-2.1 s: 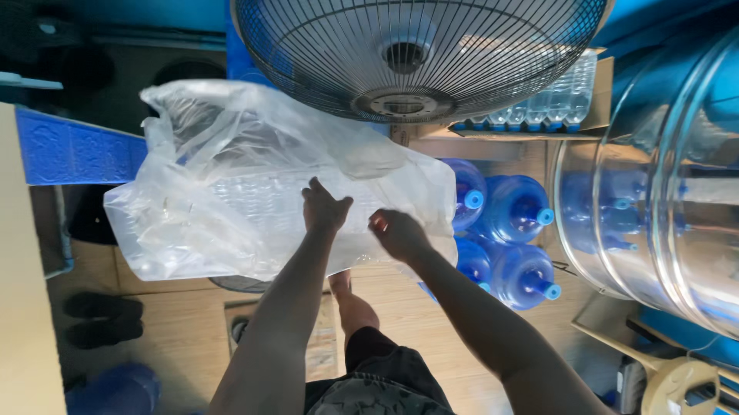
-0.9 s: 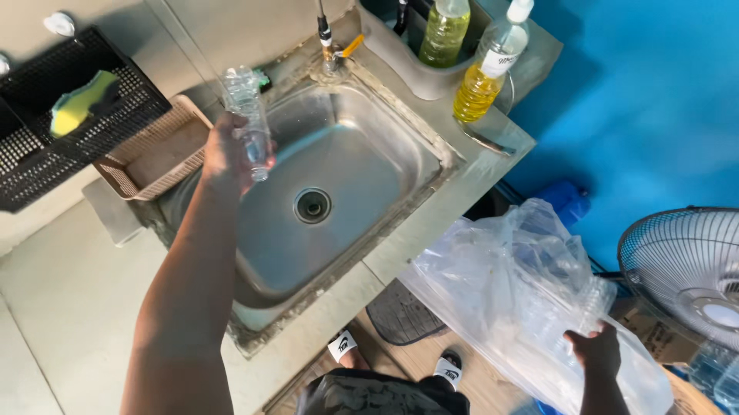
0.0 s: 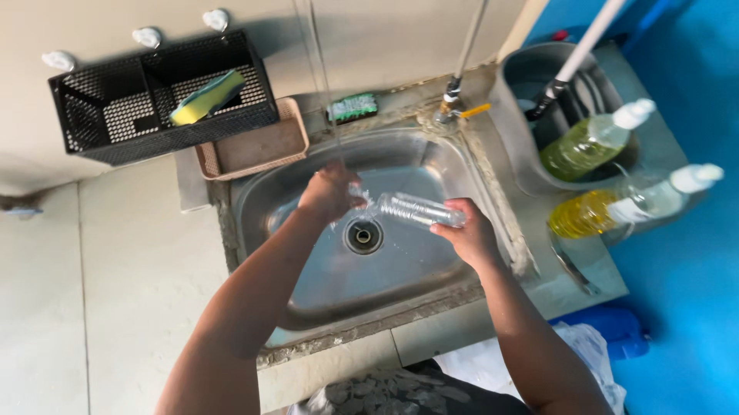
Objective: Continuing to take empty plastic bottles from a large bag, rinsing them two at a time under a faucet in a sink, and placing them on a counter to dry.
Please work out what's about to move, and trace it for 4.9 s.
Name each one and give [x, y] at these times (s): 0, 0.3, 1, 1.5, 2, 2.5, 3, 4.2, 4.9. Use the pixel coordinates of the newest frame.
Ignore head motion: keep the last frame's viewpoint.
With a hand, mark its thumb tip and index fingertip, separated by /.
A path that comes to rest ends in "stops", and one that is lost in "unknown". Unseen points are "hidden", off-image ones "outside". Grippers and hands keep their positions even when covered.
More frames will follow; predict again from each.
clear plastic bottle: [352, 202] [336, 243] [298, 261] [292, 265] [311, 251] [356, 212] [351, 203] [342, 252] [339, 264]
clear plastic bottle: [418, 211] [370, 220] [346, 225] [358, 229] [358, 215] [397, 203] [433, 230] [377, 261] [368, 227]
left hand: [364, 207]/[357, 185] [360, 238]/[345, 222] [318, 259]/[306, 250] [308, 261]/[299, 261] [325, 265]/[309, 241] [373, 228]/[361, 192] [368, 224]/[356, 187] [342, 203]/[323, 210] [345, 234]/[329, 227]
right hand: [431, 235]/[449, 209] [369, 236]/[375, 212] [348, 219]/[356, 201] [351, 218]/[358, 202] [346, 211]/[347, 187] [388, 216]/[390, 203] [417, 215]/[423, 198] [358, 215]/[363, 221] [348, 214]/[357, 203]

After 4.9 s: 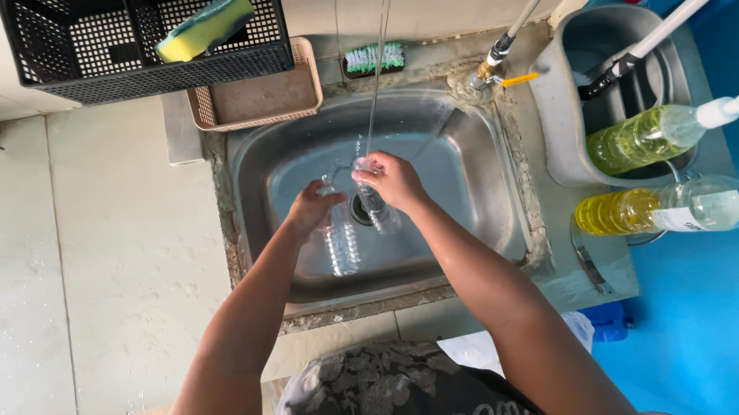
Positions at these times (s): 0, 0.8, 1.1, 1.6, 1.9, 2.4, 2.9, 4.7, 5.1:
clear plastic bottle: [339, 233] [373, 208] [358, 197] [347, 247] [224, 286] outside outside hidden hidden
clear plastic bottle: [375, 198] [432, 220] [455, 228] [435, 254] [361, 248] outside outside hidden hidden
left hand: [349, 202]/[330, 193] [367, 167]/[354, 159] [369, 170]/[376, 171] [343, 226]/[352, 241] [206, 245]/[219, 236] outside outside outside/[364, 409] outside
right hand: [355, 183]/[365, 170] [407, 196]/[407, 201] [428, 214]/[427, 233] [397, 240]/[403, 258] [337, 211]/[338, 206] outside outside outside outside

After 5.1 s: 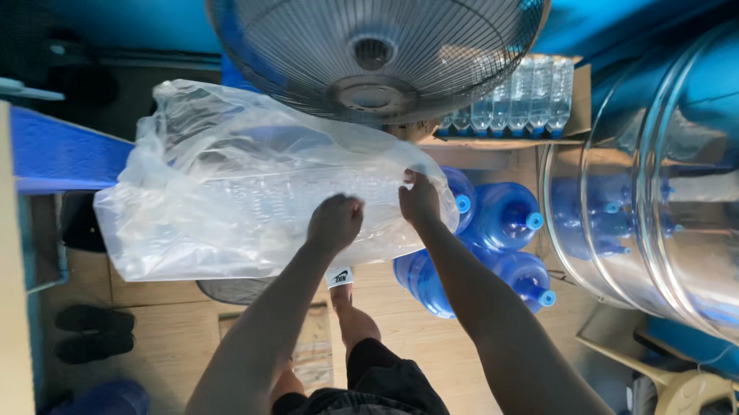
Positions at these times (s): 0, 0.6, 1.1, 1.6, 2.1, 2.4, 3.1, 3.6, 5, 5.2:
left hand: [362, 216]/[363, 210] [310, 204]/[267, 199] outside outside outside outside outside outside outside outside
right hand: [402, 191]/[408, 177] [388, 193]/[389, 171] [364, 210]/[366, 177] outside outside outside outside outside outside outside

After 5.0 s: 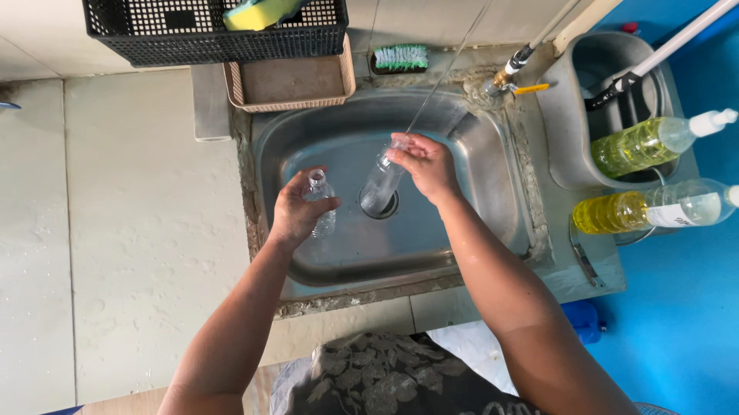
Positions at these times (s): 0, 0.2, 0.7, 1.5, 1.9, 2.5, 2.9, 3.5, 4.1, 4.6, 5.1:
clear plastic bottle: [320, 204] [329, 202] [326, 203] [381, 173] [399, 171] [392, 186] [347, 191] [345, 206] [357, 216] [353, 218] [238, 263]
clear plastic bottle: [385, 179] [380, 155] [404, 172] [449, 205] [484, 208] [468, 218] [391, 208] [390, 191] [404, 218] [399, 213] [292, 219]
left hand: [343, 211]/[326, 178] [349, 208]/[334, 175] [346, 210]/[331, 178] [398, 193]/[391, 157] [417, 168]/[410, 138] [393, 140]/[386, 142] [367, 167]/[374, 186] [364, 183]/[348, 174] [366, 193]/[374, 206] [354, 186]/[363, 200] [244, 239]/[242, 214]
right hand: [388, 161]/[398, 143] [394, 127]/[402, 122] [398, 159]/[407, 138] [399, 168]/[400, 176] [441, 173]/[454, 178] [448, 172]/[441, 175] [390, 164]/[395, 173] [374, 176]/[380, 160] [380, 192]/[384, 191] [375, 189]/[377, 189] [269, 222]/[263, 194]

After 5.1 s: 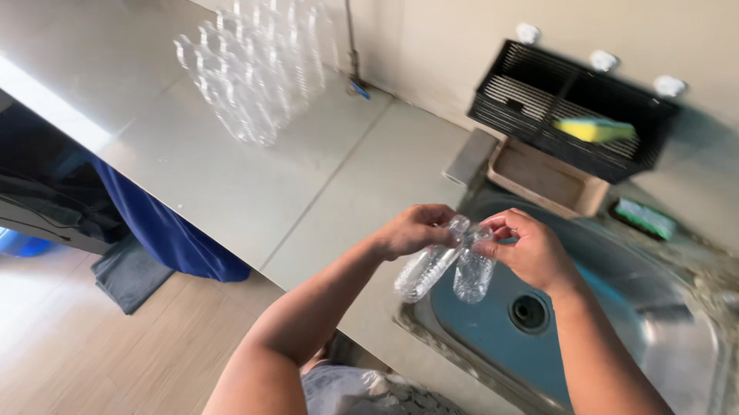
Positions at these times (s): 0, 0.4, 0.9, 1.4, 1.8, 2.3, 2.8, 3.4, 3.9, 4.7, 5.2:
clear plastic bottle: [430, 263] [191, 157] [178, 92] [183, 84] [183, 85] [183, 85] hidden hidden hidden hidden hidden
clear plastic bottle: [475, 265] [267, 198] [212, 105] [210, 99] [209, 99] [209, 99] hidden hidden hidden hidden hidden
left hand: [458, 250]/[463, 234] [198, 150]/[205, 128] [169, 90]/[173, 70] [173, 87]/[170, 58] [193, 156]/[190, 151] [269, 257]/[274, 250] [293, 379]/[285, 371] outside outside outside outside
right hand: [474, 253]/[483, 232] [262, 179]/[264, 160] [188, 93]/[194, 80] [193, 89]/[200, 67] [323, 232]/[329, 232] [342, 260]/[338, 266] outside outside outside outside outside

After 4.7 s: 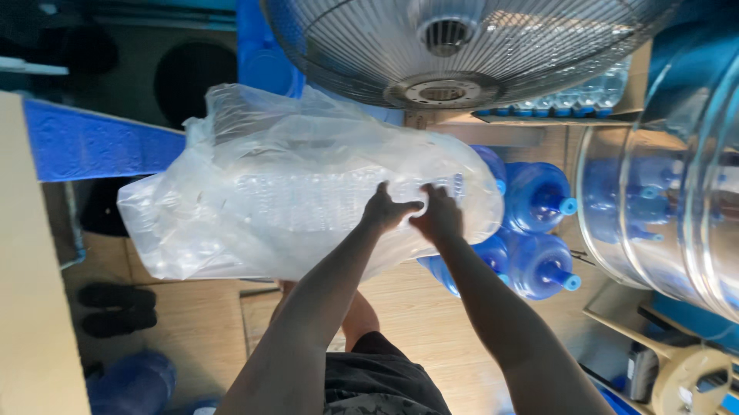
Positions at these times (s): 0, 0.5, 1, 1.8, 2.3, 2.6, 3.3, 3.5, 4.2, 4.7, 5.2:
clear plastic bottle: hidden [278, 201] [236, 209] outside outside outside outside outside outside outside outside
clear plastic bottle: hidden hidden [437, 194] [129, 298] outside outside outside outside outside outside outside
left hand: [425, 209]/[389, 189] [294, 211]/[273, 204] [241, 207]/[208, 187] outside outside outside outside outside outside outside outside
right hand: [409, 226]/[424, 200] [442, 193]/[479, 174] [435, 218]/[457, 183] [166, 303]/[179, 299] outside outside outside outside outside outside outside

